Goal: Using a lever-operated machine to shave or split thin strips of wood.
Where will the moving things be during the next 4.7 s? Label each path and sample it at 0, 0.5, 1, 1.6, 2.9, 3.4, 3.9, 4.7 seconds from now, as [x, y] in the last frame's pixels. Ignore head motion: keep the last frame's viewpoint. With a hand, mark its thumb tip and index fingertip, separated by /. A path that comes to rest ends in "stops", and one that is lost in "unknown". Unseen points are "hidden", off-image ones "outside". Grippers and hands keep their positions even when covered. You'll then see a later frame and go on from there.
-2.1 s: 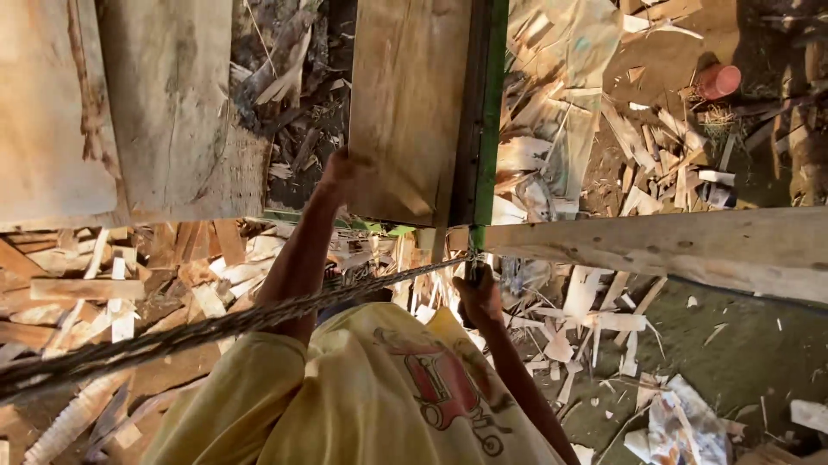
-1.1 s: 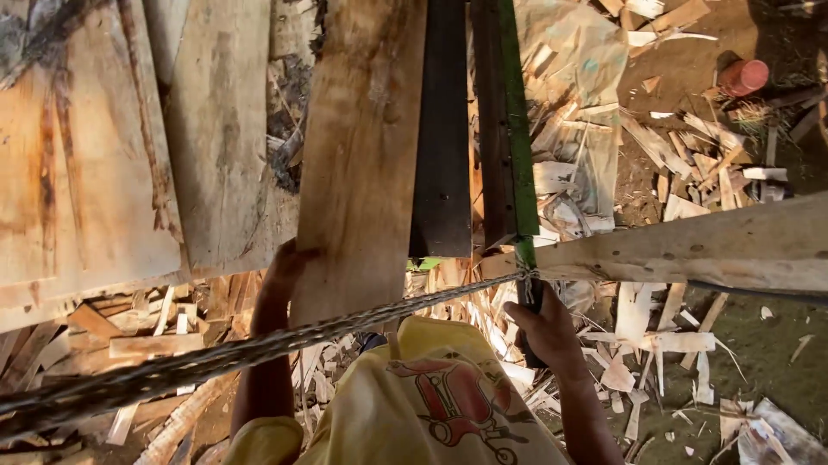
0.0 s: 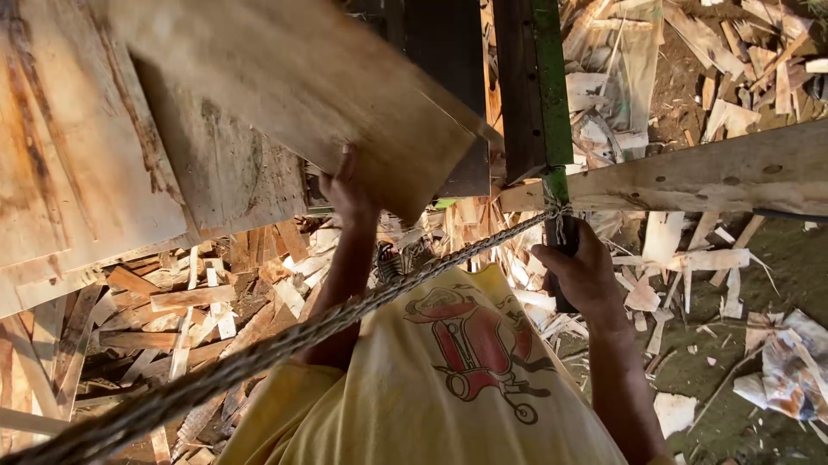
green cutter lever with blade: [538, 103] [519, 70] [520, 51] [518, 58] [475, 111] [447, 104] [400, 115] [396, 60]
long rectangular veneer sheet: [291, 71] [230, 105] [248, 134] [241, 125] [231, 183] [243, 175] [239, 175] [150, 161]
left hand: [351, 146]/[343, 137] [364, 152]/[374, 145] [385, 182]/[387, 179] [334, 173]/[332, 166] [313, 198]/[301, 197] [307, 195]/[292, 199] [307, 201]/[296, 210] [285, 219]/[282, 210]
right hand: [537, 248]/[552, 240] [529, 243]/[544, 232] [552, 234]/[569, 222] [540, 246]/[559, 227] [530, 245]/[549, 231] [527, 242]/[548, 214] [500, 247]/[518, 230] [523, 233]/[548, 211]

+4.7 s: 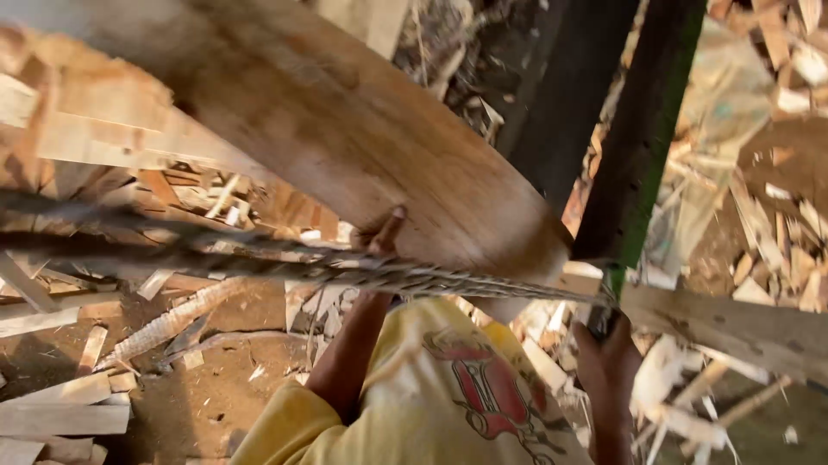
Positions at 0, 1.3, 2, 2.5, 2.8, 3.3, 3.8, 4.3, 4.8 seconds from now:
green cutter lever with blade: [640, 149] [672, 159] [672, 159] [672, 159] [672, 159] [699, 196] [690, 200] [640, 183] [593, 154]
long rectangular veneer sheet: [310, 110] [378, 76] [466, 102] [512, 108] [546, 129] [551, 136] [542, 139] [528, 158] [520, 158]
left hand: [386, 210]/[383, 201] [415, 157]/[407, 151] [442, 235]/[439, 217] [432, 259]/[436, 243] [437, 271]/[444, 253] [445, 263]/[454, 246] [461, 263]/[474, 253] [460, 273]/[464, 250] [459, 268]/[457, 249]
right hand: [576, 323]/[606, 316] [479, 321]/[511, 278] [547, 279]/[521, 272] [514, 290]/[521, 274] [529, 284]/[535, 267] [595, 338]/[600, 334] [634, 349]/[643, 335] [617, 351]/[623, 345] [587, 342]/[594, 338]

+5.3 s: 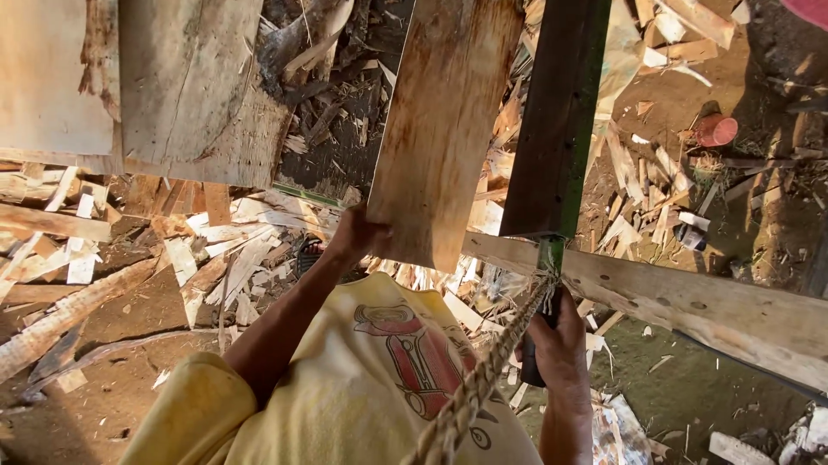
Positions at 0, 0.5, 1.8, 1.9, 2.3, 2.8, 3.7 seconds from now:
green cutter lever with blade: [559, 142] [560, 140] [561, 131] [564, 127] [546, 69] stops
long rectangular veneer sheet: [442, 123] [446, 118] [444, 90] [440, 86] [430, 68] [246, 14] hidden
left hand: [388, 232]/[385, 212] [395, 220]/[391, 202] [370, 208]/[376, 210] [352, 196]/[374, 190] [359, 188]/[353, 192] [286, 217]/[278, 201] [209, 248]/[221, 235]
right hand: [533, 314]/[531, 299] [506, 304]/[514, 295] [481, 287]/[500, 281] [525, 285]/[497, 295] [415, 260]/[411, 249] [387, 237]/[383, 208] [281, 267]/[274, 256]

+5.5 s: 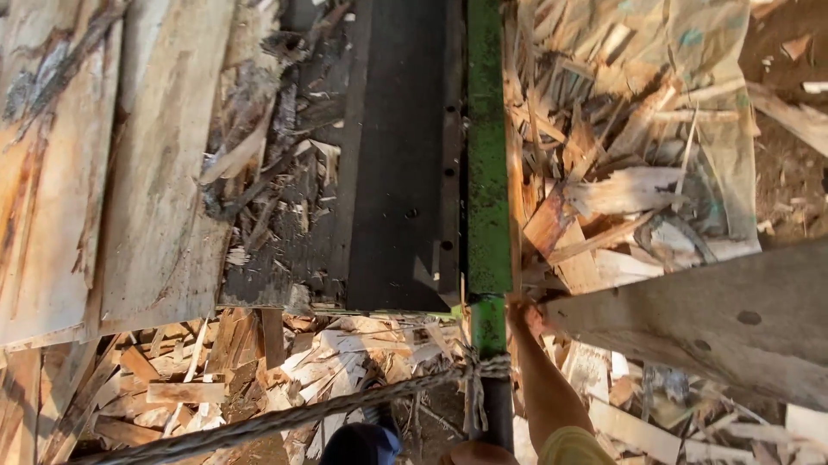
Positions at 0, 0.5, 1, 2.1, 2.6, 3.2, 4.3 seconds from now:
green cutter lever with blade: hidden hidden [520, 186] [534, 144] [525, 191] [530, 185] [542, 238]
wide jagged veneer sheet: [515, 181] [498, 151] [549, 126] [420, 84] [358, 98] stops
right hand: [489, 279]/[514, 274] [500, 267]/[511, 270] [572, 222]/[575, 214] [161, 45]/[186, 41] [618, 348]/[567, 241] outside/[792, 345] [485, 322]/[497, 313]

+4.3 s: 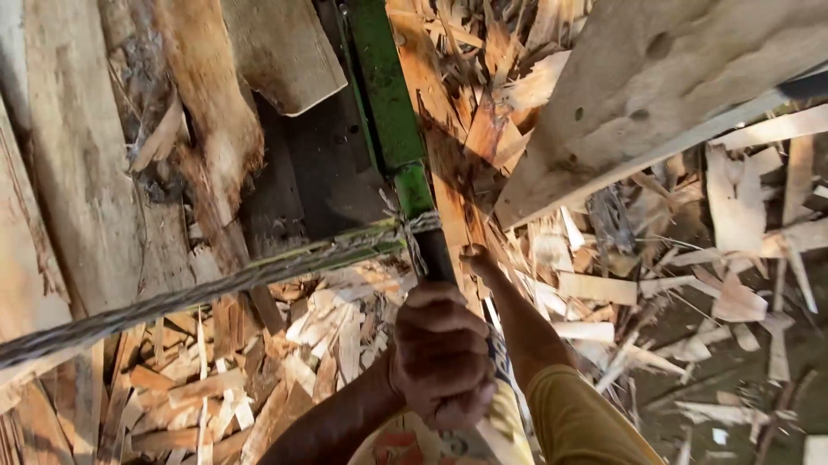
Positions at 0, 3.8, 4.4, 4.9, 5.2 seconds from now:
green cutter lever with blade: [386, 90] hidden hidden hidden outside
narrow veneer strip with knothole: [437, 123] [531, 69] [489, 110] outside outside
right hand: [458, 259]/[469, 248] [481, 113]/[487, 106] [533, 154]/[535, 162] outside unknown

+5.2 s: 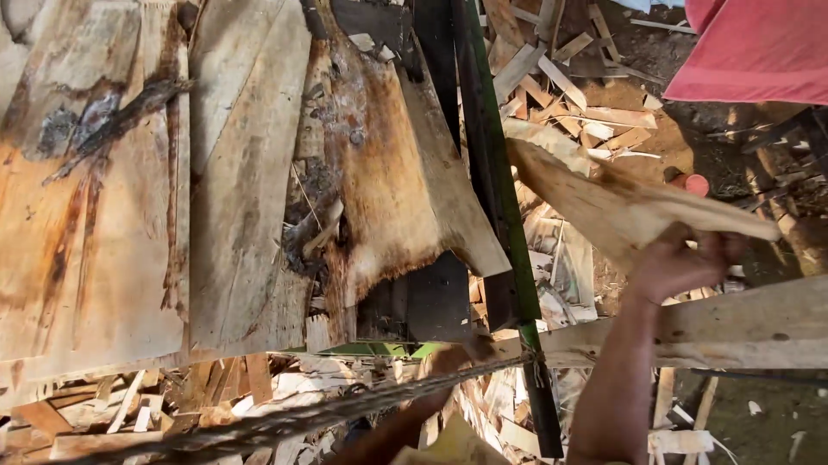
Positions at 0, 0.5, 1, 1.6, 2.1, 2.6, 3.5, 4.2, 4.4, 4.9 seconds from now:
green cutter lever with blade: [498, 194] [498, 194] [498, 194] [498, 194] [517, 188] [521, 192] [496, 203] [511, 205] [486, 214] [505, 210]
wide jagged veneer sheet: [395, 174] [390, 165] [249, 182] [270, 200] stops
narrow veneer strip with knothole: [615, 207] [662, 165] [470, 115] [420, 174] [416, 171] [428, 165] [448, 190] stops
left hand: [472, 351]/[495, 348] [365, 246]/[366, 248] [165, 264]/[151, 257] [443, 254]/[409, 228] [438, 249]/[409, 225] [402, 222]/[406, 226] [430, 246]/[420, 224] [434, 244]/[424, 222] stops
right hand: [685, 223]/[698, 205] [795, 203]/[773, 216] [483, 203]/[481, 198] [547, 311]/[550, 299] [515, 372]/[529, 338] [517, 372]/[526, 337] [507, 375]/[520, 351] [525, 370]/[538, 345] [485, 374]/[499, 359] [505, 365]/[519, 359]

